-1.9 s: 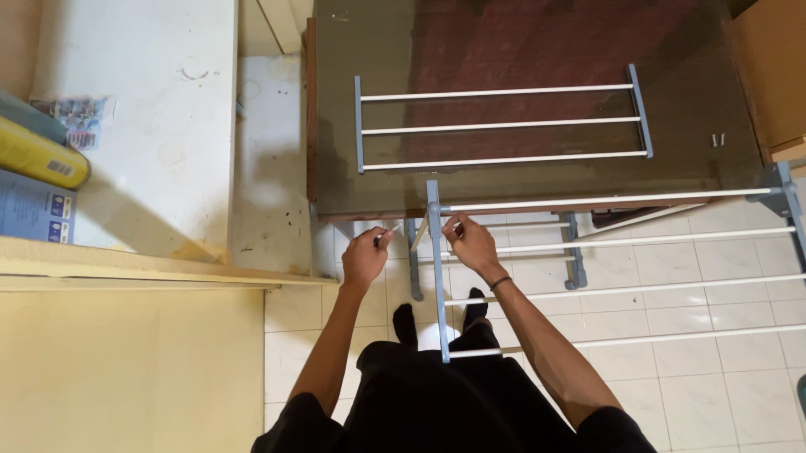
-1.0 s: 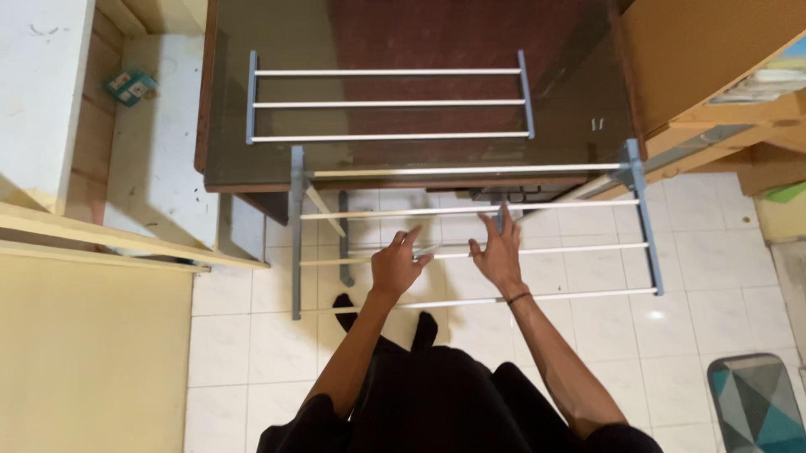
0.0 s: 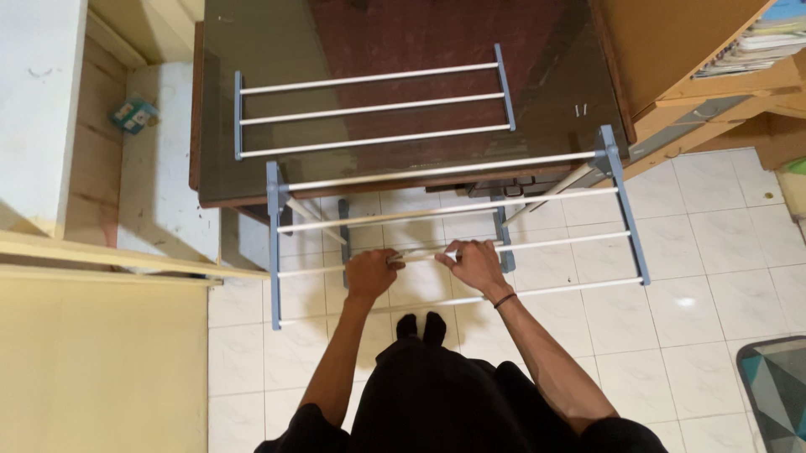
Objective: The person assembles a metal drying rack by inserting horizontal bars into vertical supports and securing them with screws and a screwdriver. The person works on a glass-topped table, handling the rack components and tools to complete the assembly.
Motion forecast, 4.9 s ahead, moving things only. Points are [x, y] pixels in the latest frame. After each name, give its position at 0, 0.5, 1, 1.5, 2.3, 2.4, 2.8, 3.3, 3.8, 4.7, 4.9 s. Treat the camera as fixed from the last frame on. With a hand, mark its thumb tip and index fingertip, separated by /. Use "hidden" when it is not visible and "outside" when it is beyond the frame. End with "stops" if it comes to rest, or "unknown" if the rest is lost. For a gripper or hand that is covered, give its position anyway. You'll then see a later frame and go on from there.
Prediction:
metal drying rack frame: [448, 216] [445, 216] [453, 213] [454, 213] [455, 218] [450, 220] [459, 219] [444, 218] [434, 217] [449, 196] [447, 196]
dark-handled screwdriver: [398, 257] [399, 250] [445, 191] [483, 142] [456, 147] [445, 154] [297, 167] [216, 184] [206, 176] [365, 161] [434, 137]
left hand: [401, 264]/[396, 258] [405, 263]/[398, 258] [439, 209]/[435, 199] [462, 171]/[457, 170] [453, 178]/[459, 171] [443, 181]/[454, 169] [328, 187]/[328, 180] [291, 195]/[286, 196] [290, 191]/[286, 193] [383, 194]/[384, 179] [425, 177]/[424, 170]
right hand: [435, 259]/[448, 258] [437, 258]/[451, 257] [442, 258]/[455, 254] [449, 256]/[453, 253] [442, 260]/[453, 258] [438, 262]/[443, 258] [372, 261]/[374, 242] [317, 223]/[307, 220] [329, 231]/[315, 227] [428, 203]/[441, 168] [436, 202]/[440, 171]

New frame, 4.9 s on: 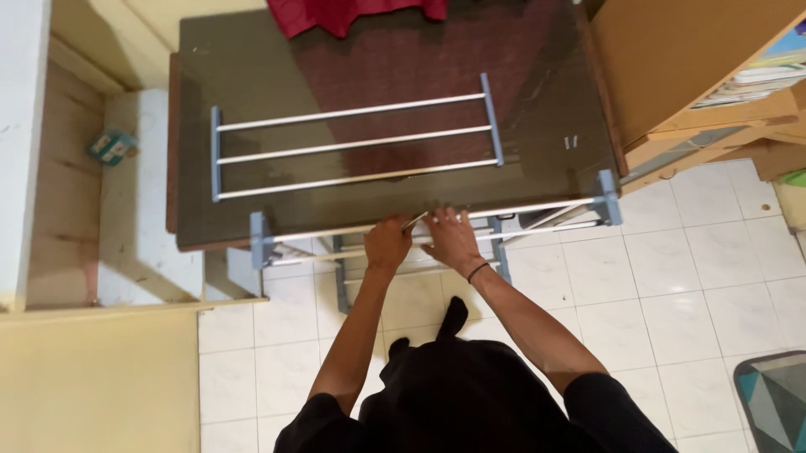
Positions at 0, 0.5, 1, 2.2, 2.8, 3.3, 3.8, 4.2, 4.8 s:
metal drying rack frame: [435, 239] [443, 236] [440, 213] stops
three-bar rack panel: [355, 143] [355, 143] [355, 143] [361, 130] [361, 135] [383, 113] [380, 112] [367, 127] [354, 112]
dark-handled screwdriver: [412, 223] [426, 221] [435, 187] [545, 125] [506, 99] stops
left hand: [410, 224]/[410, 217] [423, 231]/[414, 230] [431, 207]/[424, 202] [456, 164]/[459, 156] [448, 174]/[453, 172] [396, 157]/[382, 138] [435, 135]/[386, 110] [415, 126]/[363, 103] [351, 159]/[340, 99]
right hand: [424, 248]/[426, 215] [463, 229]/[460, 220] [467, 215]/[465, 201] [545, 138]/[552, 134] [463, 127]/[465, 125] [473, 151]/[471, 159] [428, 177]/[429, 188] [399, 206]/[397, 211] [499, 104]/[519, 49]

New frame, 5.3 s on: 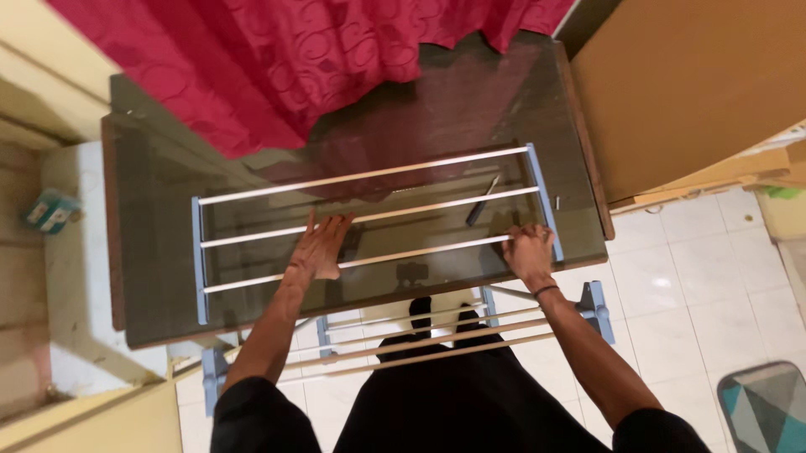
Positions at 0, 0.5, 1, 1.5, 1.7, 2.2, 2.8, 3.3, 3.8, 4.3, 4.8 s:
three-bar rack panel: [371, 218] [364, 216] [373, 220] [358, 228] [339, 228] [350, 227] [359, 225] [363, 222] [354, 234] stops
dark-handled screwdriver: [481, 204] [481, 204] [466, 200] [485, 212] [508, 213] [526, 213] [527, 223] stops
silver screw: [546, 211] [546, 211] [546, 211] [546, 211] [546, 211] [546, 211] [543, 219] [540, 225] [544, 255] [537, 259] [535, 263]
left hand: [336, 270]/[351, 213] [338, 273]/[344, 214] [345, 281]/[350, 221] [327, 279]/[330, 226] [313, 274]/[312, 227] [480, 253]/[478, 237] [501, 269]/[501, 256] [510, 246]/[510, 239] [531, 246]/[534, 251] [528, 253]/[528, 266] [526, 254]/[522, 269]
right hand: [506, 243]/[508, 234] [487, 222]/[494, 213] [467, 220]/[469, 210] [500, 228]/[496, 217] [522, 231]/[519, 222] [518, 231]/[518, 228] [532, 222]/[534, 220] [544, 234]/[544, 225] [550, 258]/[548, 249] [543, 266]/[540, 255] [544, 267]/[538, 257]

